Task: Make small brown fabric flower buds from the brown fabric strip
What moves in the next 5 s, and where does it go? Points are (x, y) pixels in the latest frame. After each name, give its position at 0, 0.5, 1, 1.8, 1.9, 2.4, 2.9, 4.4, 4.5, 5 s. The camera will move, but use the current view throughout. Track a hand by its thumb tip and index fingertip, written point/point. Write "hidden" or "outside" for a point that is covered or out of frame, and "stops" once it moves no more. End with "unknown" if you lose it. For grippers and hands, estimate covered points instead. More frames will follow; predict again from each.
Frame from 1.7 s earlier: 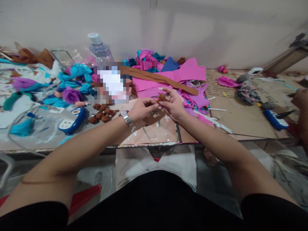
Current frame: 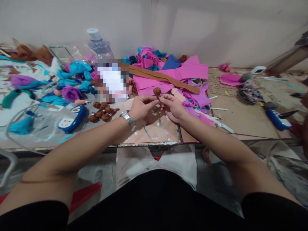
small brown fabric bud: (157, 92) (157, 94) (157, 94) (161, 94) (161, 96) (163, 96) (163, 99) (162, 103) stops
left hand: (161, 101)/(158, 101) (161, 102)/(158, 103) (160, 102)/(159, 104) (161, 104)/(156, 105) (159, 104)/(155, 106) (161, 100)/(156, 100) (161, 100)/(157, 103) (156, 104)/(160, 102) stops
right hand: (159, 99)/(161, 100) (157, 100)/(160, 101) (157, 100)/(160, 99) (164, 95)/(161, 88) (162, 99)/(159, 89) (160, 99)/(161, 93) (160, 104)/(158, 96) (159, 99)/(161, 100) stops

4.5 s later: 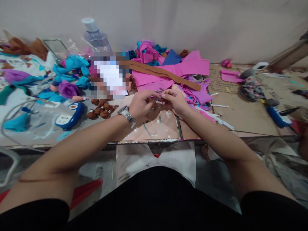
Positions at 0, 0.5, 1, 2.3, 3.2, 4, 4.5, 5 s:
left hand: (156, 100)/(160, 99) (156, 101)/(161, 101) (158, 99)/(158, 97) (160, 101)/(160, 99) (158, 102)/(158, 102) (164, 104)/(160, 104) (160, 100)/(158, 99) (161, 100)/(161, 99)
right hand: (159, 95)/(162, 97) (159, 95)/(162, 96) (158, 97)/(158, 97) (158, 100)/(159, 96) (157, 106)/(156, 94) (156, 107)/(155, 99) (160, 99)/(158, 96) (161, 98)/(161, 97)

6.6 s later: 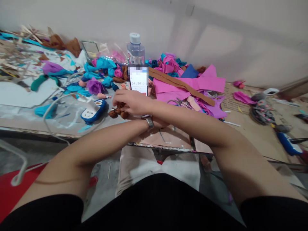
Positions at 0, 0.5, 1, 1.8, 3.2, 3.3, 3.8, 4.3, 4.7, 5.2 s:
small brown fabric bud: (120, 105) (115, 106) (110, 107) stops
long brown fabric strip: (179, 83) (179, 83) (179, 83) (179, 82) (172, 106) (172, 106) (174, 109) (176, 111) stops
right hand: (123, 106)/(116, 107) (110, 102)/(100, 104) (140, 84)/(134, 81) (185, 89)/(182, 87) (171, 118)/(169, 107) (172, 117)/(169, 108) (177, 115)/(173, 113) (179, 113)/(175, 110) (182, 107)/(178, 106) (183, 106)/(179, 104)

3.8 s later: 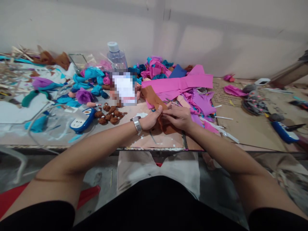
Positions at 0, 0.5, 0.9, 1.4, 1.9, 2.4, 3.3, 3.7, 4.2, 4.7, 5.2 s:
long brown fabric strip: (160, 109) (162, 111) (164, 112) (164, 112) (162, 114) (163, 115) (165, 113) (164, 110) (163, 105) (162, 103) (159, 101)
left hand: (162, 105)/(174, 109) (162, 102)/(174, 111) (161, 102)/(172, 111) (159, 100)/(170, 108) (163, 102)/(165, 108) (167, 107)/(163, 111) (163, 104)/(165, 107) (160, 103)/(157, 92) (156, 103)/(160, 97) (158, 105)/(158, 91) (159, 100)/(151, 85)
right hand: (164, 115)/(161, 114) (166, 112)/(162, 110) (168, 106)/(165, 106) (168, 106)/(166, 104) (169, 107)/(169, 102) (162, 116)/(164, 105) (168, 109)/(169, 103) (169, 108)/(173, 104) (168, 107)/(175, 104) (163, 114)/(160, 114) (163, 121)/(160, 118)

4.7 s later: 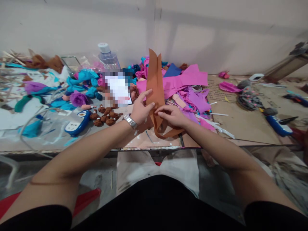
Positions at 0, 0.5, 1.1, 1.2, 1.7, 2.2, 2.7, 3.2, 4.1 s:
long brown fabric strip: (157, 103) (154, 101) (155, 101) (155, 101) (155, 102) (160, 109) (158, 117) (156, 126) (159, 133)
left hand: (153, 104)/(153, 90) (154, 100)/(145, 85) (150, 96)/(138, 84) (150, 97)/(138, 83) (149, 97)/(140, 82) (152, 98)/(142, 81) (152, 101)/(145, 84) (153, 106)/(152, 90) (161, 117)/(167, 99)
right hand: (158, 113)/(155, 113) (159, 120)/(156, 117) (166, 113)/(159, 110) (165, 115)/(158, 110) (167, 117)/(159, 113) (169, 125)/(161, 118) (180, 142)/(162, 138) (168, 122)/(156, 117) (182, 92)/(175, 87)

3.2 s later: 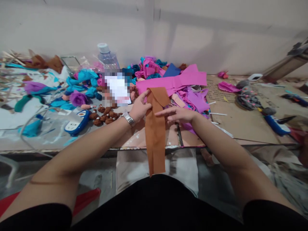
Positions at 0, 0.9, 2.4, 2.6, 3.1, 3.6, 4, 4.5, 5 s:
long brown fabric strip: (155, 125) (158, 133) (133, 131) (129, 130) (124, 133) (112, 137) (110, 137) stops
left hand: (152, 106)/(151, 90) (160, 117)/(166, 99) (79, 119)/(72, 112) (77, 124)/(69, 116) (67, 126)/(58, 122) (144, 145)/(146, 132) (168, 152)/(169, 136) (167, 148)/(166, 134) (165, 146)/(164, 133)
right hand: (167, 122)/(155, 117) (180, 92)/(175, 87) (194, 126)/(191, 123) (190, 126)/(187, 124) (180, 130)/(180, 129) (172, 134)/(169, 132) (169, 135)/(166, 130) (169, 137)/(164, 126) (169, 140)/(164, 131)

